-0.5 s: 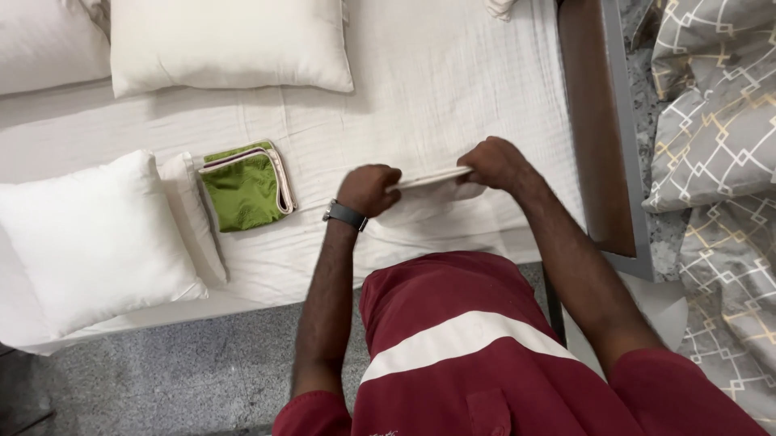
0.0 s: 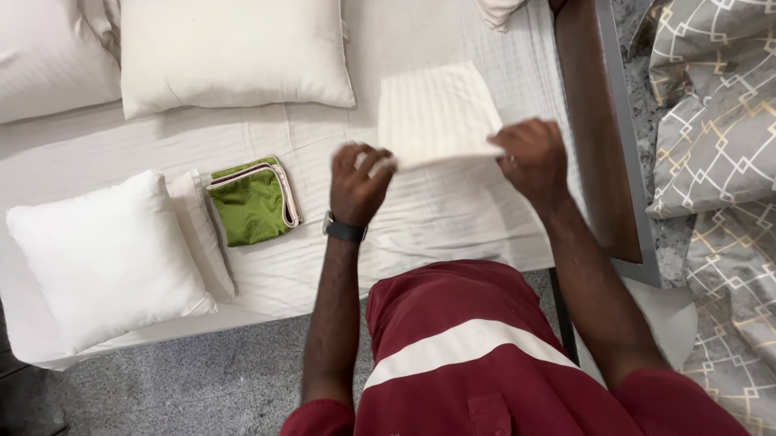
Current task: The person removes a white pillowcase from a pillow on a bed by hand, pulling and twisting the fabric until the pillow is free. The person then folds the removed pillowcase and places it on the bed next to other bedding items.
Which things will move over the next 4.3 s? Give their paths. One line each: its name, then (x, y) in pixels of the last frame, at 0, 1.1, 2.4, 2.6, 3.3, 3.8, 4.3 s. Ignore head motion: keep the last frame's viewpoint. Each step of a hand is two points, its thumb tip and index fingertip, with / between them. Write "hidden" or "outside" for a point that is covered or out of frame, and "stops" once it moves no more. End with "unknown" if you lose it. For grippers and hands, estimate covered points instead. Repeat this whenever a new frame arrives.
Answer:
folded white pillowcase: (436, 119) (442, 174) (430, 187) (433, 187) (407, 242) (356, 253) (374, 205)
left hand: (388, 162)/(386, 164) (394, 190)/(386, 187) (392, 209)/(388, 214) (406, 202)/(401, 208) (380, 253)/(391, 245) (294, 264)/(323, 243) (361, 232)/(322, 205)
right hand: (504, 144)/(493, 140) (493, 176)/(507, 169) (468, 208)/(477, 214) (473, 207)/(476, 207) (423, 232)/(417, 213) (394, 269)/(387, 251) (392, 226)/(395, 214)

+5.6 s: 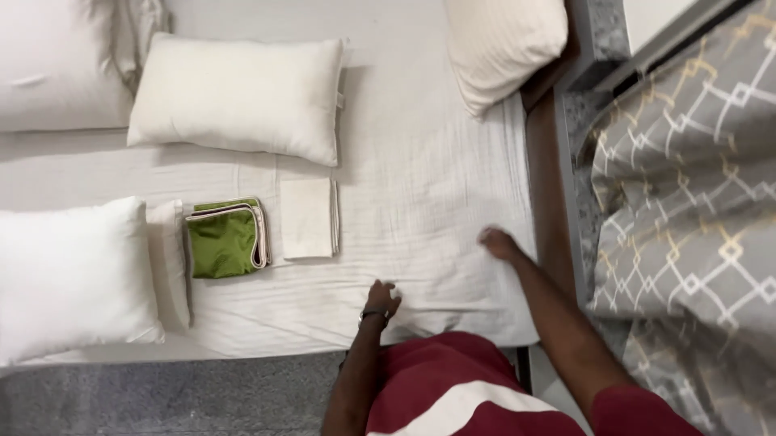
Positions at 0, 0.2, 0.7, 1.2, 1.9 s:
pillow in cream striped case: (504, 42) (504, 42) (536, 23) (556, 103) (544, 177)
left hand: (400, 299)/(393, 287) (409, 301)/(398, 287) (408, 300)/(401, 296) (496, 258)/(476, 209) (476, 253)/(472, 247)
right hand: (478, 241)/(478, 236) (524, 106)/(576, 87) (541, 87)/(546, 82) (504, 239)/(505, 254) (479, 338)/(493, 342)

